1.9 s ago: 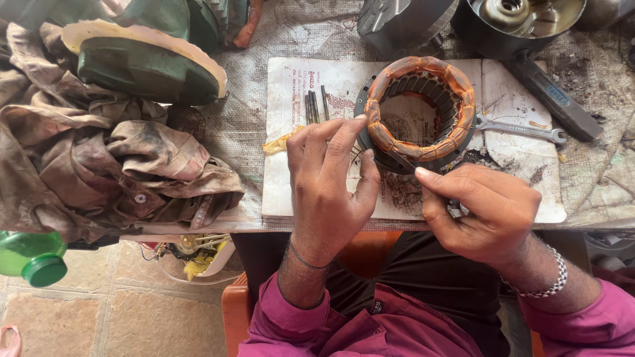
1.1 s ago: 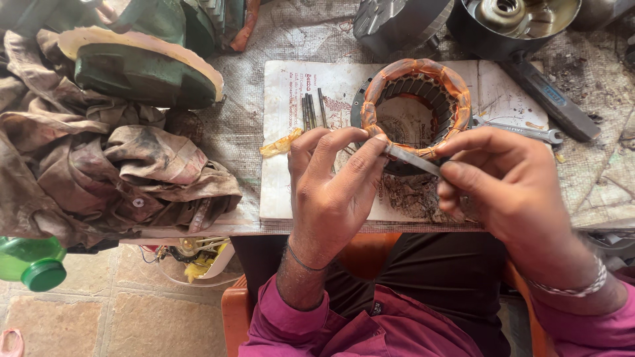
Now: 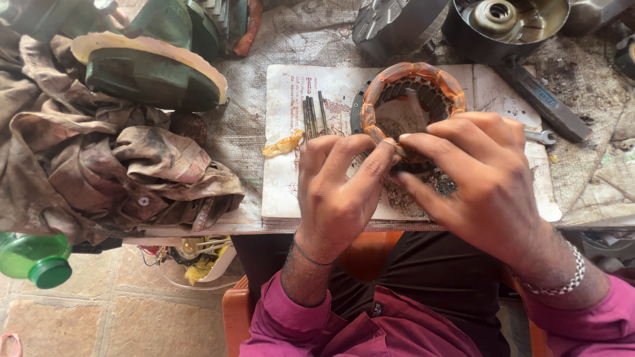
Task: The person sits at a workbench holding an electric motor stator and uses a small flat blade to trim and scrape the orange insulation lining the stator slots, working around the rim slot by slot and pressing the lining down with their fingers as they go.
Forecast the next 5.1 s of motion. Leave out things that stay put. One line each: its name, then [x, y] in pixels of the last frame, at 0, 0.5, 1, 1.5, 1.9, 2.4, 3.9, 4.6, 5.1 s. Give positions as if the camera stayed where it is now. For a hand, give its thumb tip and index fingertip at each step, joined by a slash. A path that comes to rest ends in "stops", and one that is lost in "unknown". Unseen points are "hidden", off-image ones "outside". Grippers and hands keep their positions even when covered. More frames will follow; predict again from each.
motor stator with copper windings: [411, 115] [412, 116] [413, 116] [411, 116] [410, 117] [421, 114] stops
small flat metal blade: [440, 115] [416, 109] [431, 106] [438, 110] [444, 113] [435, 109] [397, 156] stops
left hand: [383, 164]/[393, 138] [361, 163]/[373, 132] [370, 178]/[387, 140] [392, 181]/[401, 164] [386, 191]/[381, 189] [385, 187]/[377, 188] [384, 164]/[368, 167] [384, 163]/[369, 177] [389, 169]/[373, 178]
right hand: [405, 177]/[413, 139] [415, 145]/[418, 140] [432, 141]/[440, 137] [417, 170]/[419, 159] [441, 189]/[439, 120] [412, 174]/[438, 132] [420, 177]/[422, 166] [416, 181]/[415, 165] [419, 180]/[412, 167]

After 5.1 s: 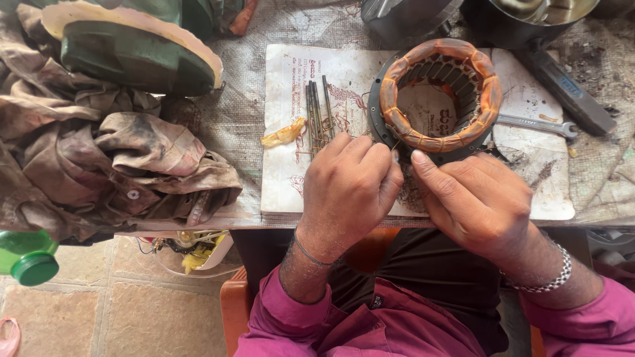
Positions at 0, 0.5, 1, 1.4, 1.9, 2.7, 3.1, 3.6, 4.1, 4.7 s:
right hand: [427, 173]/[421, 159] [421, 173]/[415, 159] [425, 171]/[417, 152] stops

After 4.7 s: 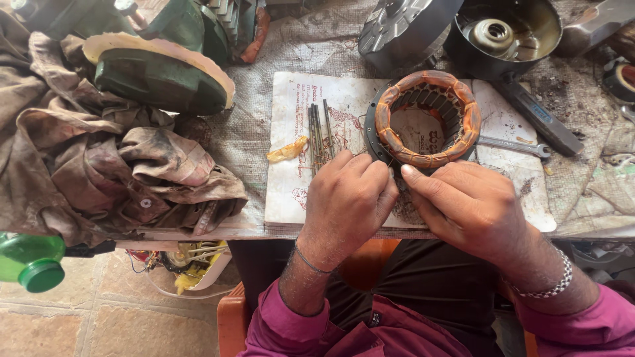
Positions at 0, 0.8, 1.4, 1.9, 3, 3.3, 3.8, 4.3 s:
small flat metal blade: [397, 164] [400, 163] [413, 164] [412, 163] [407, 150] [409, 151] [413, 151] [466, 152]
left hand: [394, 180]/[377, 185] [367, 161]/[356, 164] [310, 150]/[307, 117] [328, 148]/[324, 125] [394, 182]/[392, 158] [394, 183]/[391, 155] [399, 187]/[391, 159] [404, 194]/[392, 161]
right hand: [416, 191]/[405, 169] [417, 180]/[417, 174] [425, 174]/[429, 168] [426, 176]/[428, 169] [422, 168]/[429, 159] [420, 173]/[427, 158] [429, 176]/[439, 164] [479, 176]/[496, 171]

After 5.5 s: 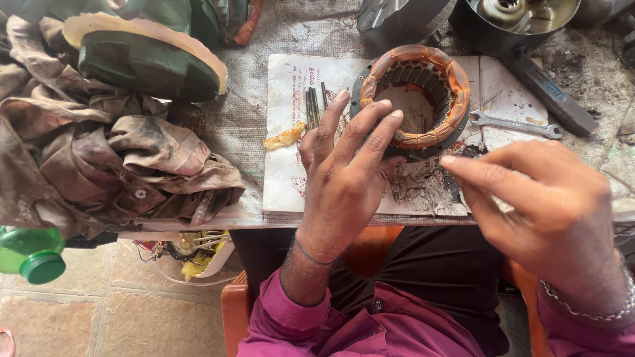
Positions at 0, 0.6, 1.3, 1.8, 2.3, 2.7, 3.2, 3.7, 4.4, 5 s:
small flat metal blade: [427, 156] [420, 155] [418, 154] [427, 154] [418, 163] [414, 160] [431, 158] [419, 158] stops
left hand: [395, 165]/[397, 115] [404, 165]/[401, 120] [404, 162]/[400, 117] [406, 167]/[401, 118] [404, 169]/[400, 118] [398, 166]/[399, 118] [395, 166]/[396, 149] [396, 171]/[400, 152] [387, 175]/[404, 151] [393, 175]/[394, 148]
right hand: [465, 179]/[453, 158] [456, 178]/[437, 160] [447, 165]/[436, 148] [456, 177]/[449, 161] [432, 188]/[436, 168] [427, 183]/[428, 164] [446, 179]/[449, 160] [434, 185]/[436, 171] [431, 183]/[432, 165] [436, 179]/[438, 160]

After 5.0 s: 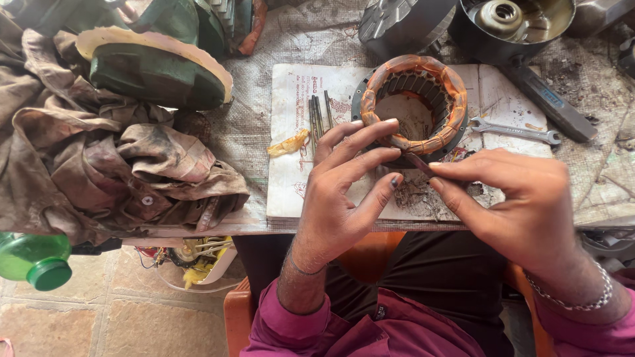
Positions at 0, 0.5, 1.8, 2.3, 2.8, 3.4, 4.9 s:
small flat metal blade: [420, 165] [424, 161] [418, 154] [423, 155] [424, 152] [423, 153] [464, 113]
left hand: [394, 181]/[396, 154] [387, 174]/[384, 165] [371, 167]/[380, 138] [377, 169]/[380, 137] [361, 169]/[355, 167] [396, 173]/[394, 136] [394, 165]/[415, 138]
right hand: [437, 184]/[439, 166] [446, 180]/[446, 167] [451, 166]/[441, 151] [451, 159]/[442, 144] [449, 155]/[441, 140] [447, 158]/[448, 123] [486, 116]/[508, 109]

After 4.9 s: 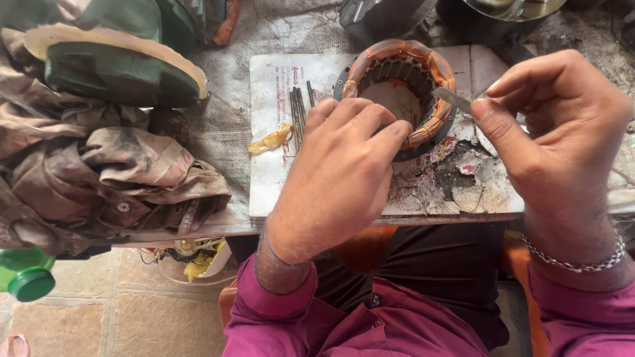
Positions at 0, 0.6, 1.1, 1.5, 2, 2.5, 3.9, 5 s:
small flat metal blade: [455, 100] [464, 94] [458, 91] [452, 97] [426, 151] [427, 164] [440, 138] [427, 109]
left hand: [382, 158]/[403, 129] [395, 136]/[391, 125] [382, 153]/[394, 134] [390, 147]/[398, 130] [376, 145]/[397, 128] [393, 144]/[407, 128] [394, 147]/[411, 117] [380, 180]/[381, 178]
right hand: [478, 102]/[501, 95] [490, 106]/[520, 95] [485, 107]/[511, 92] [472, 110]/[488, 89] [452, 152]/[454, 139] [438, 174]/[444, 157] [456, 151]/[469, 146] [461, 141]/[428, 122]

